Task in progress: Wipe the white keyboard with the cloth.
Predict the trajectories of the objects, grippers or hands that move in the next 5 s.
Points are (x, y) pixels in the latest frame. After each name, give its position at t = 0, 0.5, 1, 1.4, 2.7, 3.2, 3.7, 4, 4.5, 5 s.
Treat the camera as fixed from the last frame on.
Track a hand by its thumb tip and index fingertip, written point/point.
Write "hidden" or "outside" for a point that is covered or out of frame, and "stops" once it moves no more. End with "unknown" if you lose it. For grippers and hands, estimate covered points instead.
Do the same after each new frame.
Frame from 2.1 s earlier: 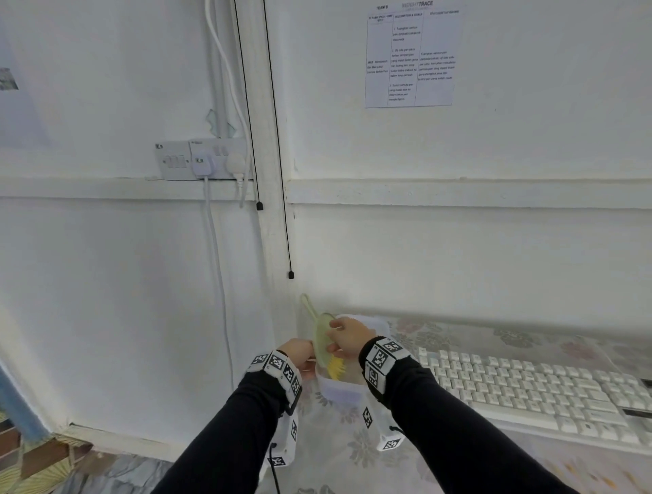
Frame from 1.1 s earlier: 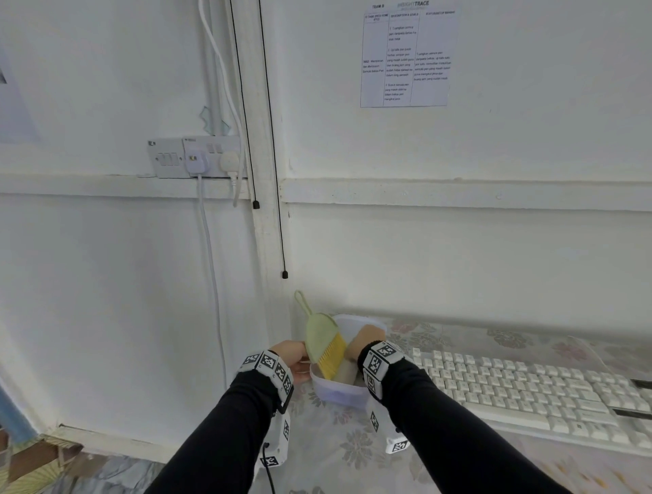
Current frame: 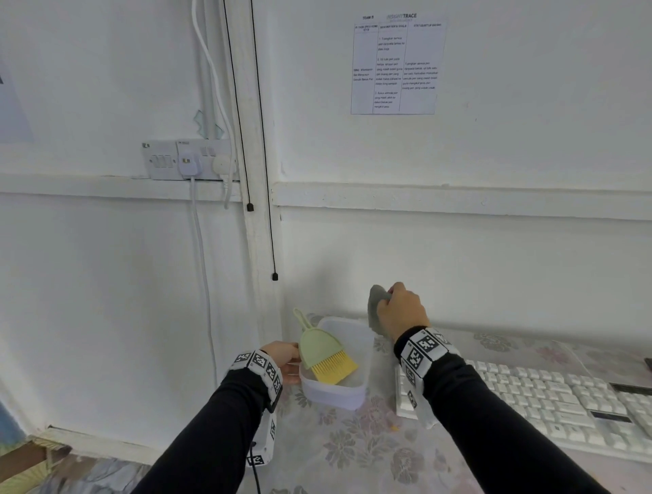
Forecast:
grey cloth: (378, 308) (368, 329) (413, 315) (479, 325) (483, 361) (457, 337) (490, 360) (467, 345) (518, 365) (484, 358)
left hand: (302, 362)/(313, 356) (300, 363)/(312, 357) (285, 348)/(281, 348) (380, 328)/(386, 322) unknown
right hand: (388, 299)/(391, 297) (371, 337)/(385, 333) (422, 313)/(426, 311) (478, 324)/(485, 326) (480, 366)/(480, 359) (455, 342)/(448, 327) (491, 356)/(478, 354) (468, 343)/(457, 342) (524, 361)/(504, 357) (493, 355)/(471, 346)

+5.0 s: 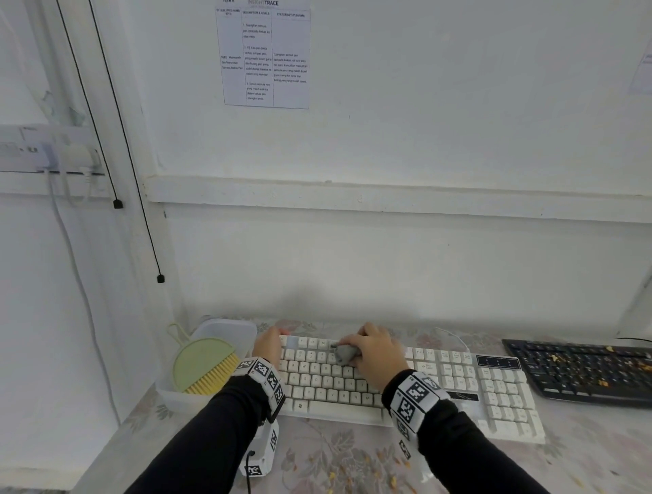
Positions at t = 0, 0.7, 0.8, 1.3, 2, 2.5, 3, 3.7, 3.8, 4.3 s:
grey cloth: (345, 353) (342, 354) (345, 356) (387, 352) (443, 362) (441, 364) (453, 359) (493, 350) (489, 357) (533, 414)
right hand: (352, 349)/(335, 342) (348, 349)/(333, 340) (352, 353)/(336, 342) (397, 355)/(383, 342) (447, 365)/(437, 351) (445, 365)/(435, 355) (461, 361)/(449, 350) (499, 363)/(506, 353) (494, 366)/(501, 359) (542, 387)/(548, 393)

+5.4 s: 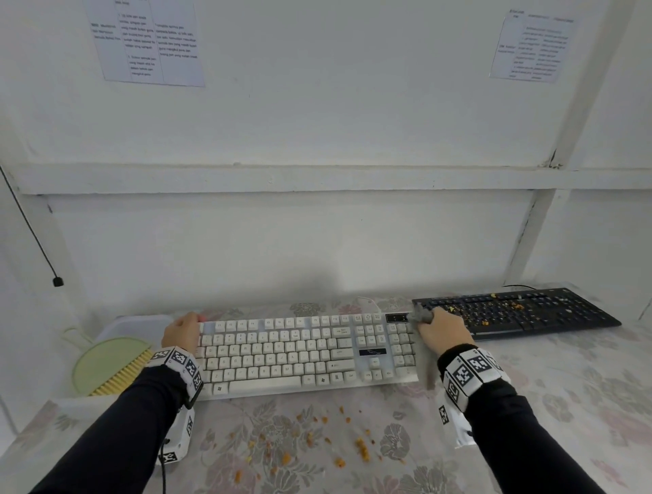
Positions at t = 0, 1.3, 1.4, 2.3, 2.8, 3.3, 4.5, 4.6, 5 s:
grey cloth: (423, 331) (395, 358) (395, 358) (392, 368) (417, 369) (427, 368) (415, 334) stops
left hand: (193, 318)/(206, 317) (193, 319)/(206, 318) (193, 319)/(205, 318) (194, 320)/(207, 318) (192, 321)/(206, 316) (194, 319)/(206, 318) (221, 325)/(216, 322) (231, 355)/(221, 323) (209, 417)/(226, 316)
right hand: (421, 322)/(428, 323) (400, 355)/(396, 354) (401, 359)/(396, 358) (392, 354)/(395, 349) (416, 362)/(423, 359) (426, 346)/(434, 341) (401, 347)/(422, 328) stops

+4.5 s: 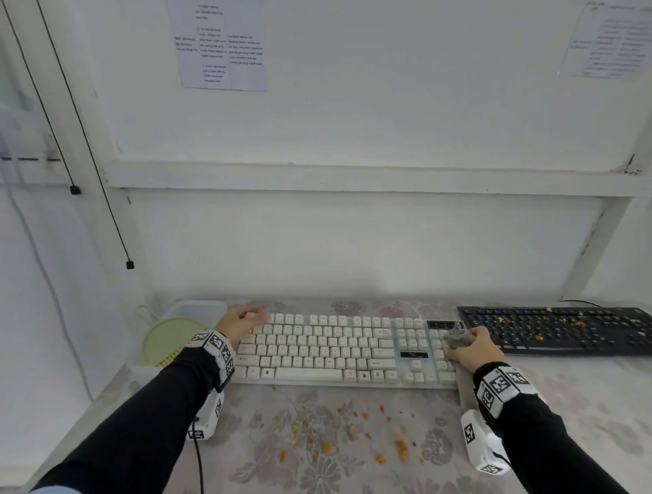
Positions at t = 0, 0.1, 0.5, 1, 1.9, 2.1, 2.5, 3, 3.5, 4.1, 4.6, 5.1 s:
grey cloth: (461, 341) (459, 339) (458, 338) (368, 318) (336, 354) (334, 356) (329, 336) (307, 326) (305, 322) (296, 329) (289, 371) (278, 361)
left hand: (270, 315)/(265, 311) (278, 343)/(269, 313) (258, 397)/(274, 307) (256, 387)/(267, 303) stops
right hand: (445, 353)/(469, 336) (444, 352)/(468, 336) (445, 350)/(468, 335) (364, 312)/(371, 299) (337, 344)/(342, 335) (339, 350)/(340, 343) (333, 335)/(332, 319) (313, 331)/(315, 319) (307, 326)/(311, 320) (300, 332)/(298, 325) (299, 372)/(294, 373) (285, 354)/(280, 352)

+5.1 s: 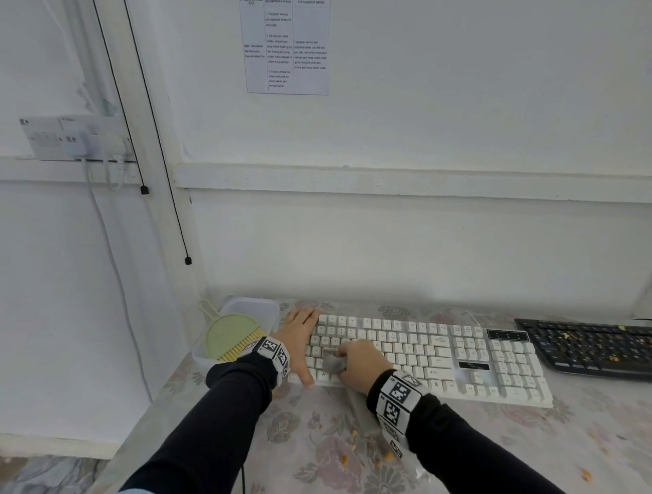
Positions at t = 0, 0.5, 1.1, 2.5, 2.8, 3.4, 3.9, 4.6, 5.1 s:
grey cloth: (334, 364) (326, 336) (333, 363) (313, 343) (316, 373) (324, 385) (374, 393) (404, 400) (423, 385)
right hand: (342, 357)/(335, 355) (335, 335)/(327, 329) (337, 362)/(330, 357) (322, 344)/(311, 337) (330, 372)/(315, 368) (333, 384)/(323, 383) (377, 387)/(379, 390) (410, 390)/(401, 391) (430, 382)/(415, 381)

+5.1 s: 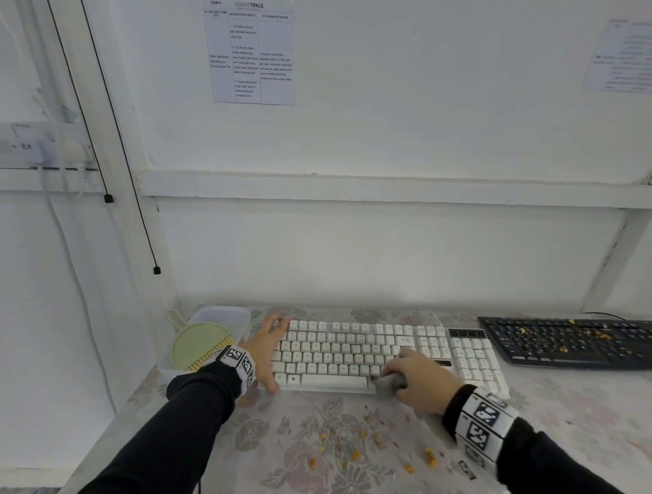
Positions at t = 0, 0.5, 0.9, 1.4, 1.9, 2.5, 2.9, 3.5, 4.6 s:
grey cloth: (388, 384) (388, 400) (391, 393) (455, 401) (378, 399) (450, 399) (517, 379) (493, 386) (507, 344)
right hand: (394, 380)/(381, 380) (398, 390)/(386, 393) (401, 385)/(390, 387) (463, 389)/(453, 396) (387, 391)/(377, 392) (459, 391)/(452, 394) (526, 375)/(525, 377) (497, 366)/(499, 368) (515, 343)/(516, 327)

